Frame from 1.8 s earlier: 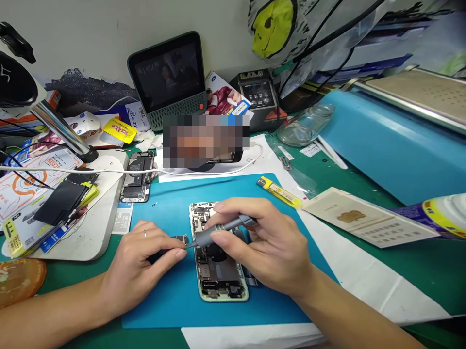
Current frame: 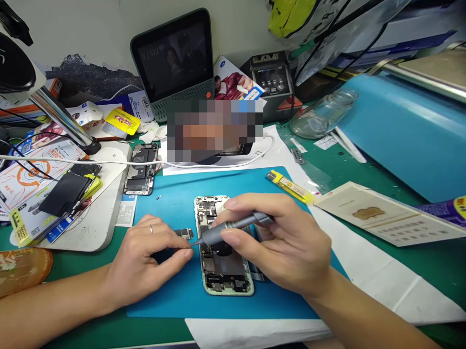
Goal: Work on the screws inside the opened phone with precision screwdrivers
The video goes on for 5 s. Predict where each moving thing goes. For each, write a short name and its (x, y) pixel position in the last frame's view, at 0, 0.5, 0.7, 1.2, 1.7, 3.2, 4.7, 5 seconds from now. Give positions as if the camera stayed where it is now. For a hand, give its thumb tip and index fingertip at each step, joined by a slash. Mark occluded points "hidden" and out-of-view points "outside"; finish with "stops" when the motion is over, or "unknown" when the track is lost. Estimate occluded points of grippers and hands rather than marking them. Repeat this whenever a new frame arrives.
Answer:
dark gray precision screwdriver: (232, 228) (230, 228) (229, 227) (260, 204) (307, 301) (265, 302) (237, 294) (238, 295)
left hand: (189, 249)/(192, 253) (190, 248)/(193, 253) (192, 250)/(192, 245) (191, 259)/(201, 258) (198, 288)/(217, 275) (206, 295)/(215, 275) (202, 289)/(209, 284) (200, 287)/(209, 283)
right hand: (218, 232)/(223, 210) (216, 232)/(220, 210) (216, 231)/(221, 208) (249, 204)/(260, 155) (260, 284)/(265, 258) (250, 291)/(254, 272) (247, 308)/(230, 306) (246, 306)/(230, 311)

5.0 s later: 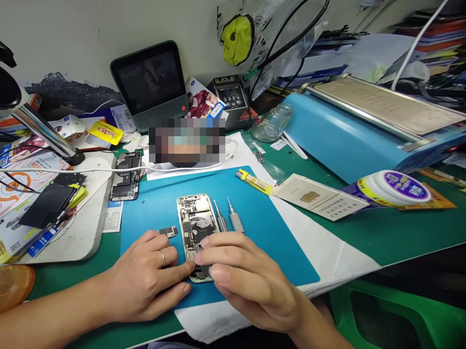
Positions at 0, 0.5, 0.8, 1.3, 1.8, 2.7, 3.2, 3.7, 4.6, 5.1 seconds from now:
dark gray precision screwdriver: (212, 270) (212, 272) (211, 272) (213, 271) (233, 259) (232, 258) (233, 258) (235, 263) (288, 181) (269, 179)
left hand: (186, 278)/(195, 274) (188, 280)/(193, 276) (189, 281)/(184, 284) (188, 281)/(193, 273) (185, 276)/(197, 265) (186, 280)/(199, 262) (188, 281)/(198, 258) (188, 279)/(198, 258) (185, 278)/(198, 263) (187, 281)/(196, 267)
right hand: (220, 281)/(203, 280) (222, 282)/(201, 283) (214, 284)/(201, 286) (222, 279)/(205, 278) (228, 264)/(241, 238) (228, 262)/(236, 241) (229, 262)/(244, 243) (227, 274)/(220, 257) (263, 184)/(297, 154) (256, 184)/(275, 166)

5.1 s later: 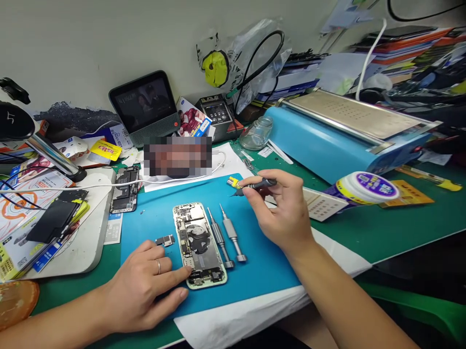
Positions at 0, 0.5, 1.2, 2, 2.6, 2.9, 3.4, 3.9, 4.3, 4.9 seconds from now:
dark gray precision screwdriver: (253, 186) (251, 195) (252, 196) (250, 201) (250, 203) (254, 204) (243, 208) stops
left hand: (184, 287)/(194, 274) (185, 290)/(195, 275) (185, 289)/(194, 275) (184, 285)/(195, 274) (184, 285)/(195, 274) (184, 286)/(196, 275) (186, 294)/(200, 282) (187, 298)/(200, 287) (189, 301)/(200, 288) (189, 300)/(193, 288)
right hand: (243, 191)/(256, 174) (238, 195)/(247, 175) (239, 193)/(239, 194) (242, 197)/(234, 195) (241, 198)/(231, 199) (243, 197)/(233, 199) (232, 231)/(226, 218) (236, 240)/(223, 232) (229, 221)/(226, 211) (178, 165)/(171, 146)

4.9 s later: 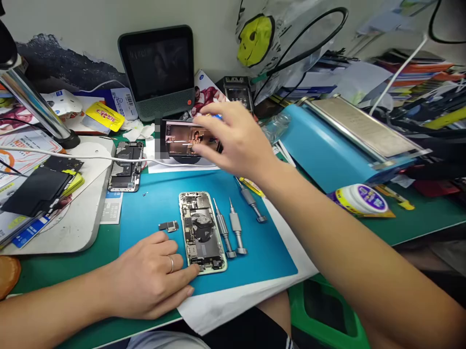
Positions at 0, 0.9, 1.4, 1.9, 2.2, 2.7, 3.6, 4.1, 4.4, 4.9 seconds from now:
right hand: (195, 146)/(189, 123) (175, 162)/(168, 119) (168, 164)/(162, 122) (167, 166)/(161, 130) (167, 163)/(162, 122) (173, 164)/(168, 117) (204, 165)/(202, 131) (206, 162)/(213, 124) (206, 164)/(209, 130) (183, 189)/(186, 172)

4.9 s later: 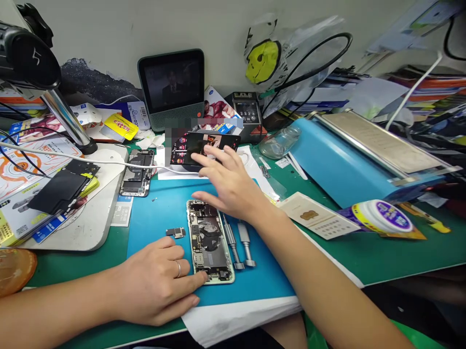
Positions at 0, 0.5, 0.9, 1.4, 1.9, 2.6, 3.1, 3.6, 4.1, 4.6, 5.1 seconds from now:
right hand: (192, 195)/(196, 179) (186, 204)/(187, 178) (181, 207)/(178, 169) (193, 196)/(194, 171) (231, 165)/(226, 168) (234, 164)/(231, 157) (231, 166)/(232, 141) (219, 168)/(217, 148) (210, 174)/(214, 143) (220, 164)/(218, 129) (221, 160)/(213, 127)

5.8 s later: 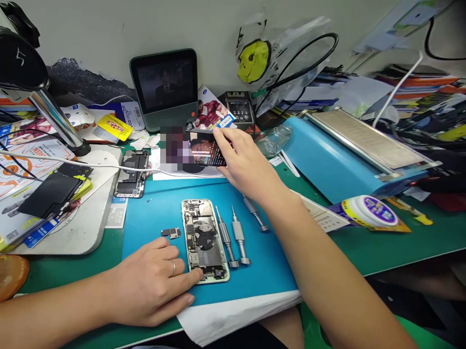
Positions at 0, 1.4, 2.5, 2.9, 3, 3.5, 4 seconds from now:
right hand: (225, 163)/(211, 130) (214, 166)/(222, 128) (219, 168)/(221, 135) (186, 190)/(188, 172) (176, 198)/(179, 174) (175, 202)/(178, 177) (174, 200)/(176, 173)

